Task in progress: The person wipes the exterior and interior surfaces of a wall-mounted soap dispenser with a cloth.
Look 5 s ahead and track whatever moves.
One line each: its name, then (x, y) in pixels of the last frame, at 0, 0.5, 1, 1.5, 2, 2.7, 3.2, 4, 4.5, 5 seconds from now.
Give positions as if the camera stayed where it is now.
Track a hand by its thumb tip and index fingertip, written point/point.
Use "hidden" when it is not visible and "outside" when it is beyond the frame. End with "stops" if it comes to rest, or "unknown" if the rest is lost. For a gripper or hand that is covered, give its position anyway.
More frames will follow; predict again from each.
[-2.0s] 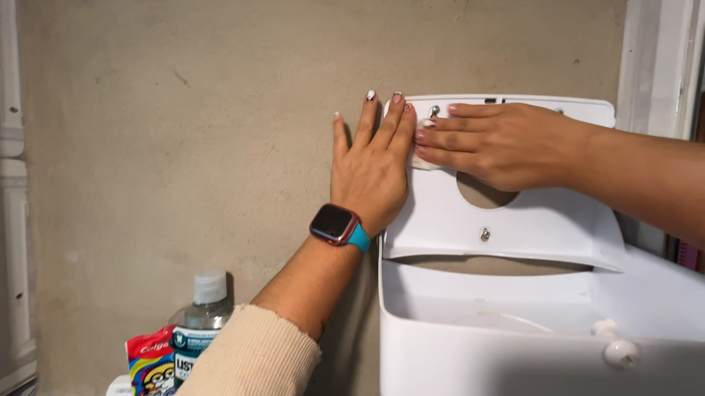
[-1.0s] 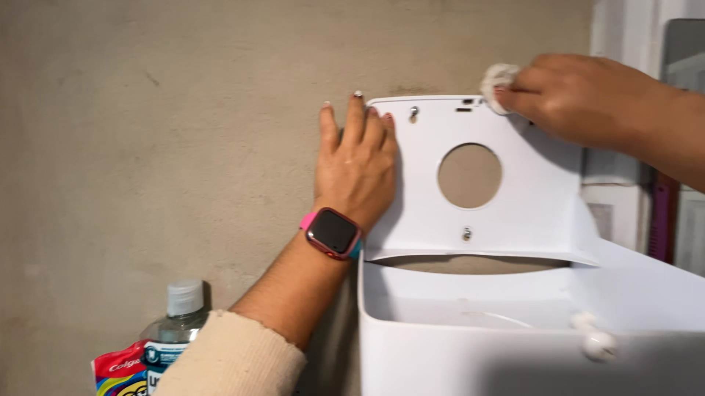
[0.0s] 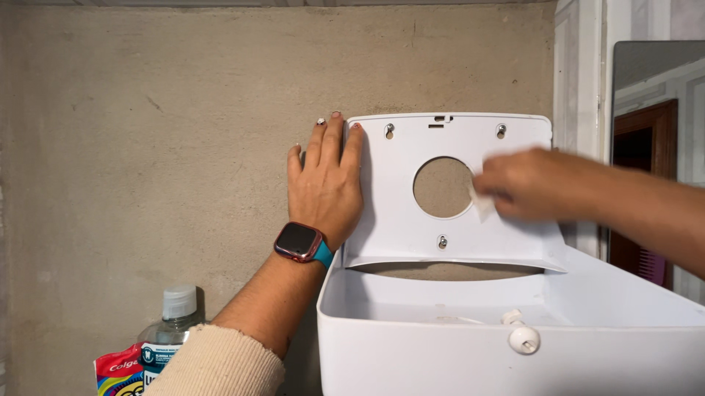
white cleaning cloth: (483, 202) (466, 229) (512, 132) (376, 124) (374, 221) (432, 259) (489, 264) (570, 285) (395, 260) (372, 291)
left hand: (348, 164)/(355, 127) (363, 167)/(364, 127) (367, 173)/(357, 128) (346, 168)/(341, 135) (338, 163)/(345, 139) (358, 179)/(339, 140) (359, 178)/(339, 139) (354, 189)/(337, 144) (350, 332)/(336, 213) (372, 334)/(330, 229)
right hand: (497, 192)/(484, 193) (481, 239)/(479, 229) (544, 149)/(547, 153) (384, 123)/(381, 111) (363, 208)/(360, 198) (424, 255)/(414, 255) (487, 254)/(479, 257) (553, 255)/(543, 261) (390, 240)/(378, 236) (365, 272)/(358, 268)

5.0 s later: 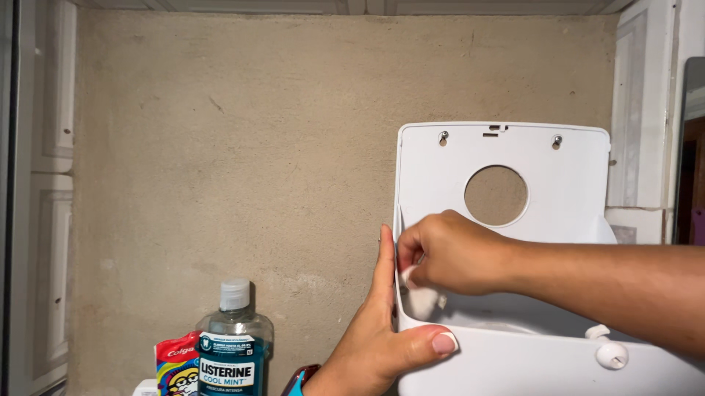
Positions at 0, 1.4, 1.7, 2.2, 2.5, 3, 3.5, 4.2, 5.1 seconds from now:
white cleaning cloth: (421, 295) hidden hidden (385, 216) (381, 227) (389, 220) (417, 240) hidden hidden
white dispenser cover: (556, 358) (549, 351) (550, 353) (542, 335) (543, 340) (544, 340) (548, 333) (542, 342) (567, 347)
left hand: (445, 337)/(385, 234) (453, 338)/(390, 254) (451, 335)/(391, 253) (455, 323)/(396, 261) (458, 327)/(401, 264) (460, 328)/(396, 265) (460, 319)/(399, 264) (451, 329)/(397, 262) (439, 325)/(388, 252)
right hand: (414, 276)/(406, 272) (449, 338)/(435, 337) (448, 366)/(461, 359) (415, 213)/(383, 229) (403, 236)/(390, 245) (408, 230)/(404, 229) (418, 254)/(421, 245) (450, 323)/(453, 329) (437, 316)/(438, 360)

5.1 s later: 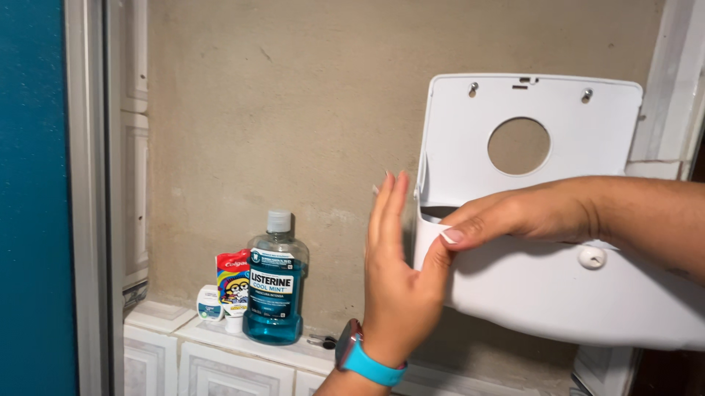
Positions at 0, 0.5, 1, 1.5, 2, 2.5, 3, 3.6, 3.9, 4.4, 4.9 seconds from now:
white cleaning cloth: hidden hidden (617, 251) (680, 241) outside (691, 338) (683, 288) (581, 291) (476, 252) (485, 259) (703, 311)
white dispenser cover: (562, 280) (594, 288) (600, 288) (585, 287) (565, 284) (566, 286) (553, 280) (553, 285) (564, 287) (579, 302) (595, 306)
left hand: (445, 238)/(409, 182) (467, 250)/(467, 197) (461, 250)/(458, 195) (454, 252)/(451, 199) (451, 241)/(425, 186) (445, 259)/(397, 189) (394, 257)/(389, 195) (391, 260)/(395, 196) (364, 250)/(399, 193) (366, 281)/(407, 209) (463, 296)/(431, 219)
right hand: (445, 233)/(443, 271) (514, 188)/(544, 285) (647, 222)/(648, 282) (684, 221)/(653, 267) outside (674, 360)/(695, 348) (630, 332)/(628, 289) (520, 322)/(522, 283) (444, 292)/(425, 241) (447, 307)/(430, 259) (665, 347)/(644, 310)

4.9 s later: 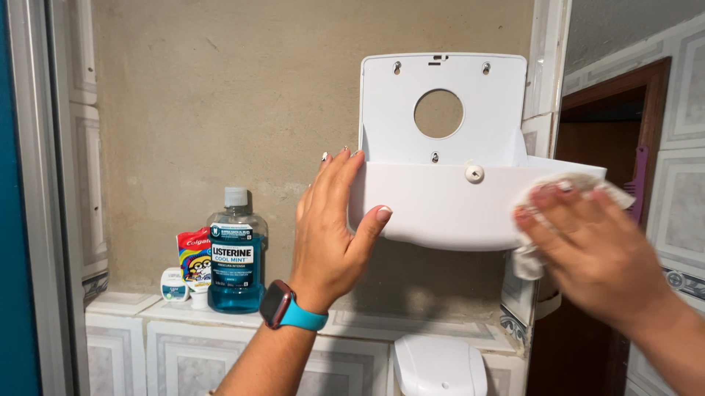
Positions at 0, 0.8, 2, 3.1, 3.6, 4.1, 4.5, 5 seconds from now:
white cleaning cloth: (556, 209) (540, 266) (464, 200) (584, 214) (564, 205) (568, 170) (560, 157) (618, 150)
white dispenser cover: (474, 204) (475, 206) (464, 201) (465, 204) (458, 204) (456, 201) (462, 202) (465, 142)
left hand: (382, 210)/(357, 157) (400, 211)/(350, 156) (431, 236)/(348, 155) (427, 237)/(348, 158) (425, 239)/(344, 159) (423, 237)/(342, 159) (428, 239)/(345, 154) (408, 180)/(359, 147)
right hand: (539, 244)/(517, 213) (550, 276)/(534, 268) (474, 173)/(472, 169) (591, 216)/(568, 223) (563, 177)/(560, 163) (585, 174)/(578, 154) (634, 172)/(550, 153) (600, 157)/(638, 138)

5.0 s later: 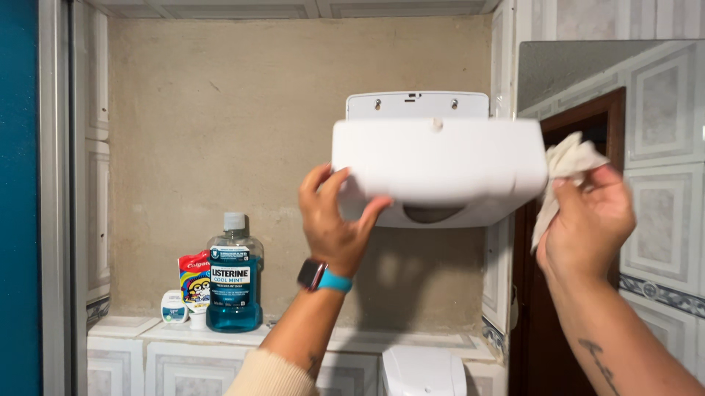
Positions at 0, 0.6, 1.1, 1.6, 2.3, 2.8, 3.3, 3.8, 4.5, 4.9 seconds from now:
white cleaning cloth: (565, 171) (481, 89) (432, 78) (419, 111) (372, 110) (351, 162) (337, 93) hidden hidden (402, 68)
white dispenser cover: (436, 167) (425, 133) stops
left hand: (388, 200)/(343, 173) (380, 194)/(355, 155) (381, 193)/(354, 155) (377, 192)/(356, 157) (368, 190)/(340, 148) (359, 187)/(313, 151) (387, 213)/(394, 184) (397, 221)/(404, 208) (381, 213)/(393, 187) (379, 214)/(393, 187)
right hand: (552, 177)/(580, 160) (473, 122)/(471, 100) (411, 146)/(424, 85) (402, 182)/(411, 114) (363, 178)/(359, 118) (366, 232)/(343, 178) (320, 102)/(343, 88) (314, 206)/(356, 183) (312, 110)/(347, 99) (388, 75)/(415, 85)

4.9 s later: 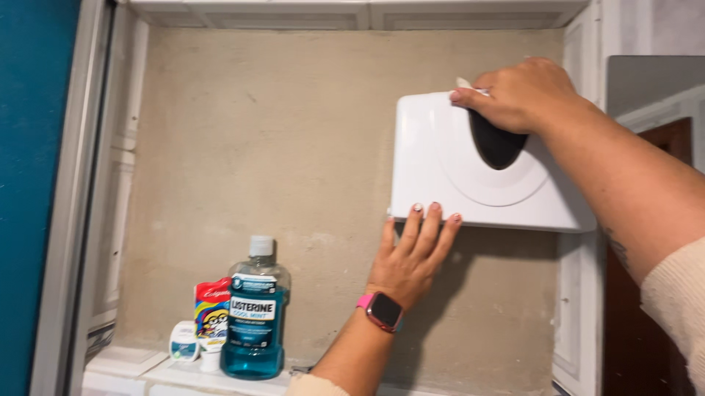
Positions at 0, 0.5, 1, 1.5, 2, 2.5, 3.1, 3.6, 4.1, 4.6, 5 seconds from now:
white cleaning cloth: (466, 86) (556, 87) (580, 185) (572, 103) (527, 220) (441, 225) (461, 234) (497, 238) (540, 283) (460, 299) (491, 300)
left hand: (434, 249)/(454, 218) (431, 247)/(456, 217) (435, 245)/(457, 220) (424, 253)/(449, 222) (401, 256)/(438, 221) (380, 209)/(419, 170) (392, 213)/(415, 178) (392, 237)/(419, 207) (394, 261)/(400, 205) (440, 299)/(425, 277) (480, 281)/(488, 269)
right hand: (452, 92)/(476, 105) (546, 103)/(563, 81) (530, 238)/(560, 179) (512, 164)/(550, 108) (539, 269)/(512, 235) (465, 267)/(453, 240) (501, 270)/(480, 245) (528, 266)/(512, 242) (560, 261)/(564, 242) (470, 269)/(477, 249) (493, 289)/(502, 280)

